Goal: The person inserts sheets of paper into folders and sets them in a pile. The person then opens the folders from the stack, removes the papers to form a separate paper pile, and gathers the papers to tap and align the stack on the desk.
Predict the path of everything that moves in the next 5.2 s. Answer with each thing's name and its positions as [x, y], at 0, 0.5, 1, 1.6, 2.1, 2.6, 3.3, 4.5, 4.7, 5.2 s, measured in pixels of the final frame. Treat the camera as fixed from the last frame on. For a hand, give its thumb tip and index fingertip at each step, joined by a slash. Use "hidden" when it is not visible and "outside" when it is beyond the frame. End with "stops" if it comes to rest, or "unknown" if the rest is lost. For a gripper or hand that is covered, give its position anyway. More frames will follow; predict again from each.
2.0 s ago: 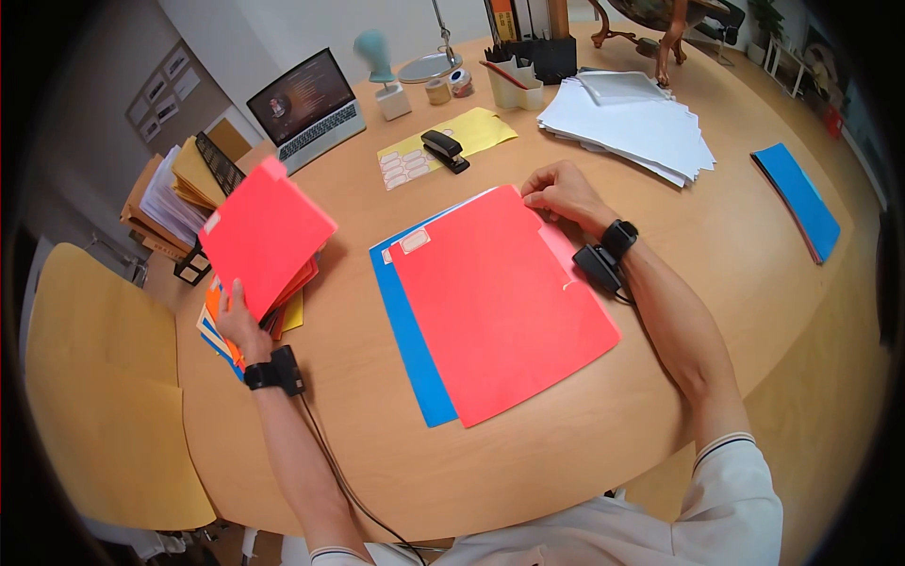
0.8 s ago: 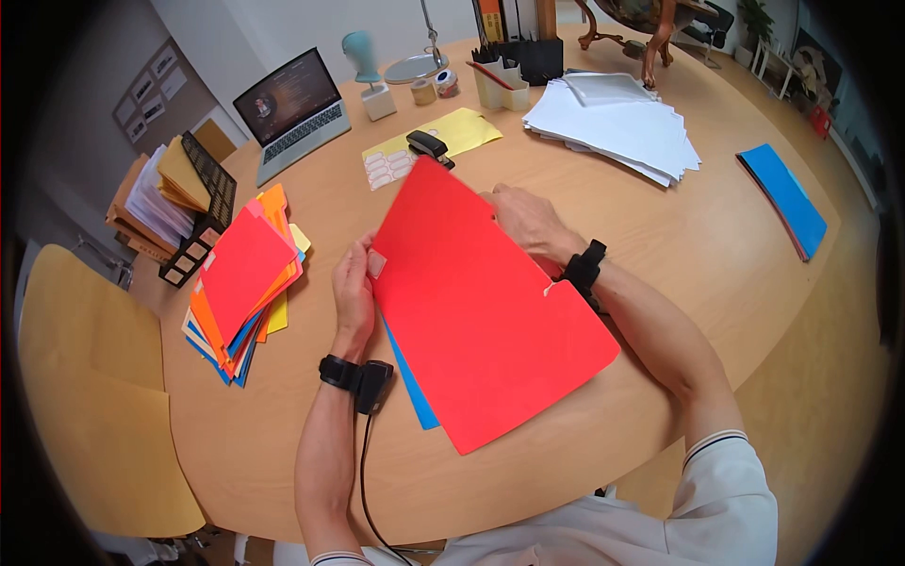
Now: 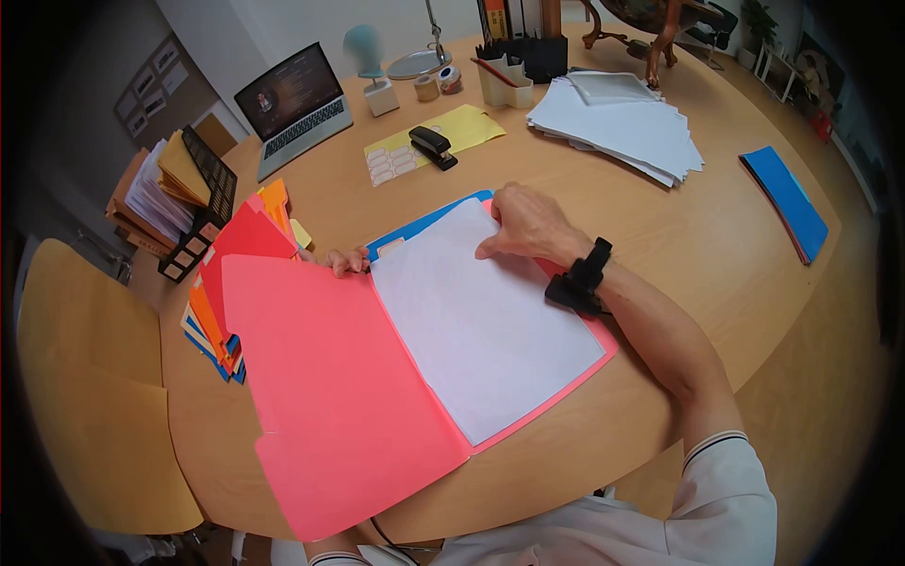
red folder: [396, 371] [402, 364] [426, 363] [433, 358] [438, 361] [487, 318] [504, 333] [415, 191] [298, 179] [256, 252]
white paper sheets: [478, 323] [486, 299] [543, 140] [610, 122] [628, 131] hidden hidden hidden hidden hidden
left hand: [316, 239]/[340, 256] [316, 232]/[339, 250] [333, 218]/[357, 239] [343, 212]/[365, 235] [345, 207]/[367, 232] [345, 244]/[358, 265] [427, 285]/[389, 274] [350, 244]/[361, 253] [263, 251]/[275, 256] [215, 290]/[198, 296]
right hand: [486, 250]/[508, 227] [493, 227]/[512, 220] [596, 144]/[599, 150] [647, 141]/[646, 140] [605, 120]/[600, 148] [508, 178]/[521, 215] [485, 274]/[513, 240] [530, 137]/[517, 152] [517, 167]/[513, 178] [523, 205]/[512, 190]

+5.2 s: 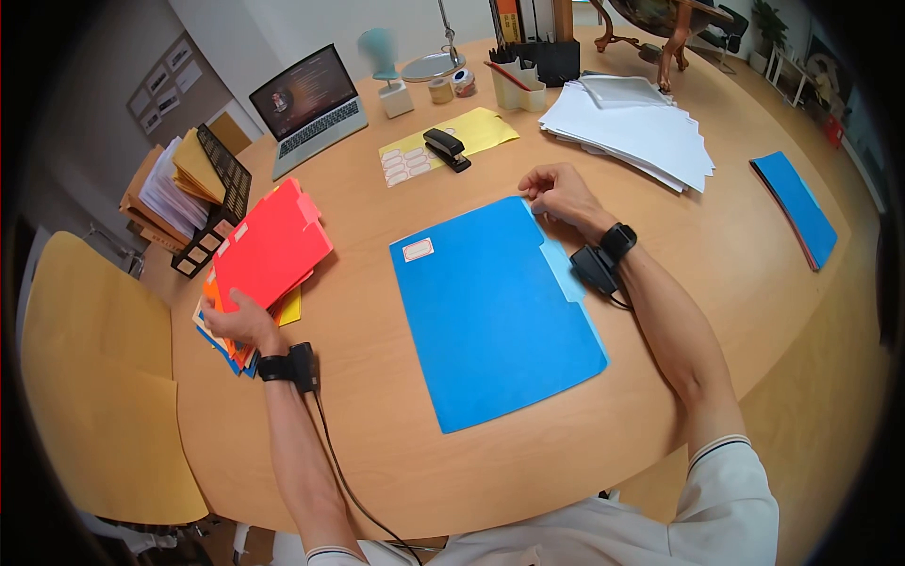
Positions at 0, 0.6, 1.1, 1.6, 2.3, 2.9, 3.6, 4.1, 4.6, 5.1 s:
blue folder: [495, 311] [496, 317] [496, 317] [495, 316] [498, 317] [402, 372] [394, 373] [394, 374] [403, 371] [430, 363]
white paper sheets: hidden hidden hidden hidden hidden [489, 335] [488, 334] [488, 336] [497, 327] [524, 188]
left hand: [229, 286]/[212, 291] [439, 307]/[409, 240] [437, 306]/[409, 243] [436, 304]/[411, 244] [395, 255]/[392, 233] [339, 264]/[356, 277] [340, 277]/[351, 284] stops
right hand: [535, 208]/[524, 192] [515, 218]/[518, 200] [528, 212]/[525, 196] [525, 218]/[523, 203] [489, 227]/[503, 213] [487, 260]/[501, 222] [489, 258]/[507, 223] [489, 258]/[501, 223] [494, 246]/[507, 228] [593, 146]/[592, 150]

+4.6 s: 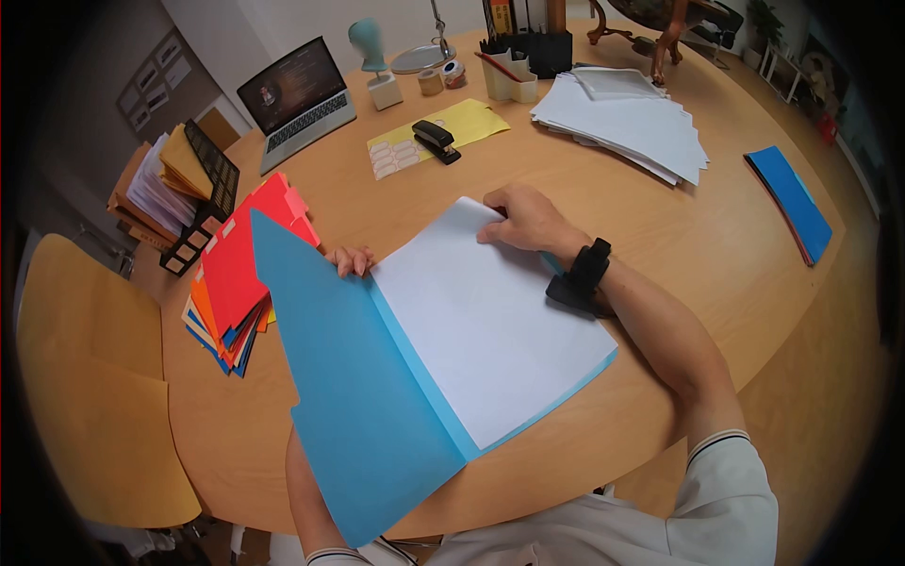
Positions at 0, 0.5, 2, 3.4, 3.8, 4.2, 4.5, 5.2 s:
blue folder: [393, 368] [420, 359] [414, 362] [477, 325] [477, 353] [463, 327] [450, 297] [408, 222]
white paper sheets: [488, 323] [515, 179] [616, 127] hidden hidden hidden hidden hidden
left hand: [330, 276]/[340, 281] [328, 270]/[341, 279] [320, 270]/[335, 282] [397, 259]/[383, 245] [423, 281]/[398, 261] [394, 257]/[377, 267] [345, 242]/[342, 247] [352, 243]/[341, 227]
right hand: [484, 239]/[497, 221] [586, 138]/[585, 142] [539, 164]/[548, 176] [472, 221]/[489, 214] [463, 277]/[488, 236] [458, 267]/[490, 253] [468, 238]/[488, 240] [489, 192]/[495, 182]

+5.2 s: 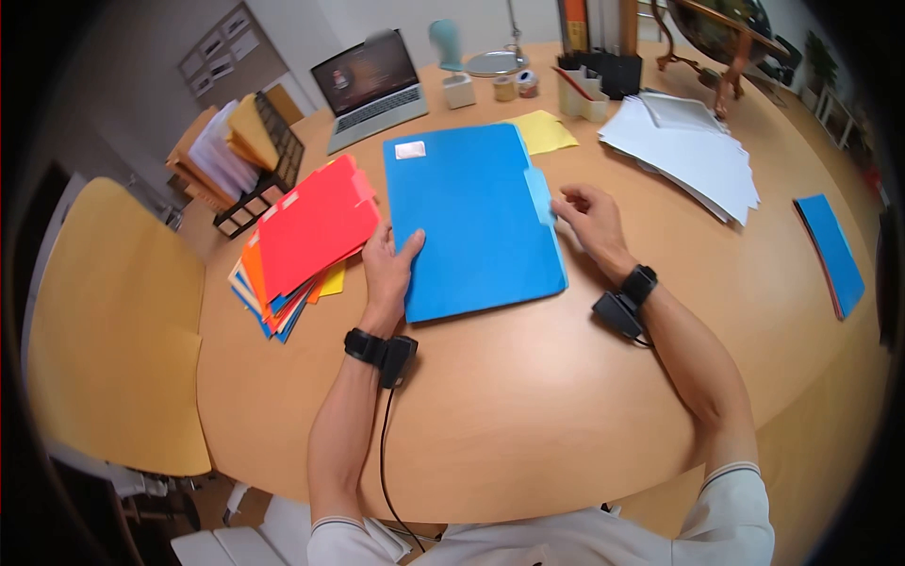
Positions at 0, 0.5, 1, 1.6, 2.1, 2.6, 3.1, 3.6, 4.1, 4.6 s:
blue folder: [472, 221] [314, 221] [309, 232] [307, 231] [303, 236] [298, 242] [343, 220] [361, 200] [312, 193] [344, 206]
stack of colored folders: [301, 248] [301, 248] [301, 248] [295, 248] [289, 252] [289, 255] [327, 243] [343, 215] [283, 183] [312, 195]
left hand: [420, 232]/[410, 216] [275, 236]/[271, 231] [241, 278]/[252, 285] [238, 277]/[248, 281] [253, 268]/[260, 280] [263, 278]/[261, 289] [261, 264]/[275, 276] [296, 242]/[278, 236] [261, 221]/[224, 212] [288, 240]/[278, 226]
right hand: [554, 204]/[561, 195] [554, 210]/[560, 200] [508, 202]/[525, 193] [333, 217]/[350, 200] [324, 220]/[344, 203] [312, 233]/[319, 216] [370, 223]/[375, 211] [413, 225]/[409, 197] [387, 202]/[390, 159] [385, 189]/[398, 152]

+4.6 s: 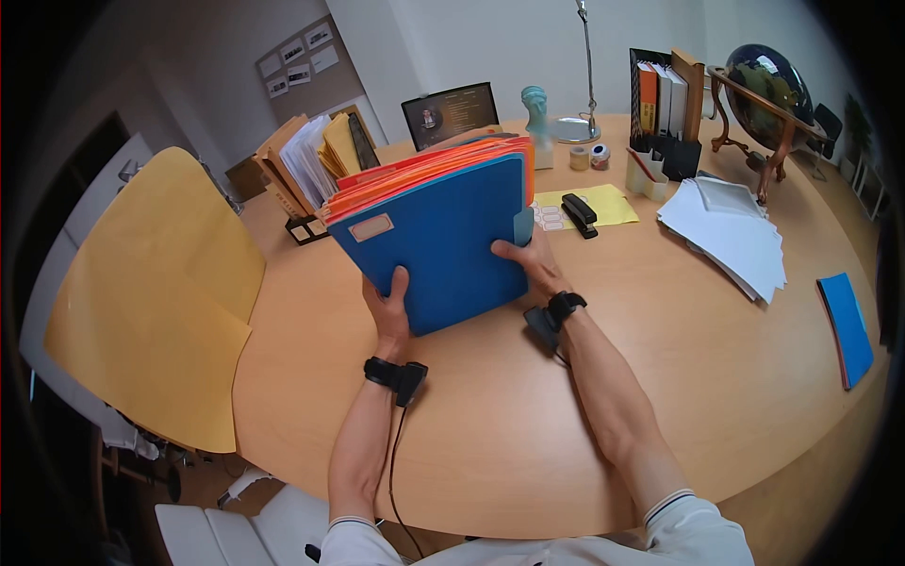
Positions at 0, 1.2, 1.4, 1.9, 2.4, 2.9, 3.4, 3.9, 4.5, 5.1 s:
blue folder: [441, 243] [433, 246] [429, 259] [428, 259] [435, 255] [450, 234] [469, 179] [476, 191] [469, 192] [468, 191]
stack of colored folders: [438, 232] [433, 249] [429, 262] [429, 261] [435, 257] [450, 237] [469, 182] [477, 195] stops
left hand: [396, 264]/[380, 248] [395, 268]/[396, 275] [391, 276]/[391, 287] [389, 277]/[394, 288] [385, 269]/[393, 295] [421, 264]/[416, 258] [431, 218]/[425, 212] [436, 212]/[430, 213] stops
right hand: [493, 239]/[499, 208] [471, 264]/[479, 247] [466, 264]/[475, 264] [471, 259]/[476, 267] [468, 265]/[484, 265] [489, 242]/[497, 240] [520, 214]/[518, 223] [513, 221]/[518, 219] [510, 228]/[518, 222] [507, 232]/[515, 223]

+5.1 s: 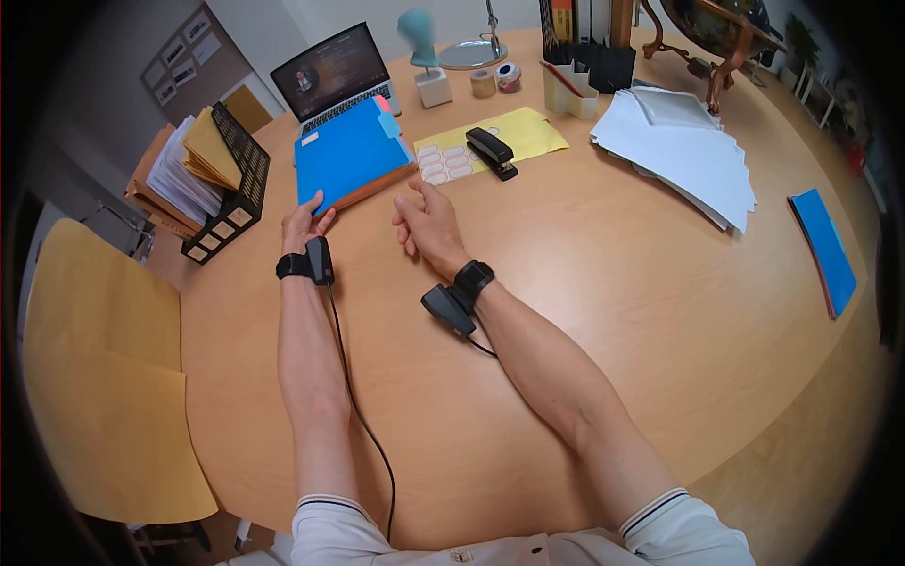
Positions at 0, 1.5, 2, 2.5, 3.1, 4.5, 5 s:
stack of white papers: [677, 158] [677, 158] [677, 158] [659, 163] [658, 172] [659, 180] [661, 195]
left hand: [321, 189]/[317, 192] [295, 234]/[305, 243] [349, 225]/[366, 247] [380, 225]/[399, 247] [577, 207]/[587, 228] [582, 212]/[594, 229] [567, 197]/[594, 225]
right hand: [397, 198]/[409, 182] [586, 217]/[580, 216] [724, 147]/[739, 136] [712, 172]/[722, 152] [712, 182]/[723, 164] [720, 192]/[720, 167] [724, 197]/[709, 181]

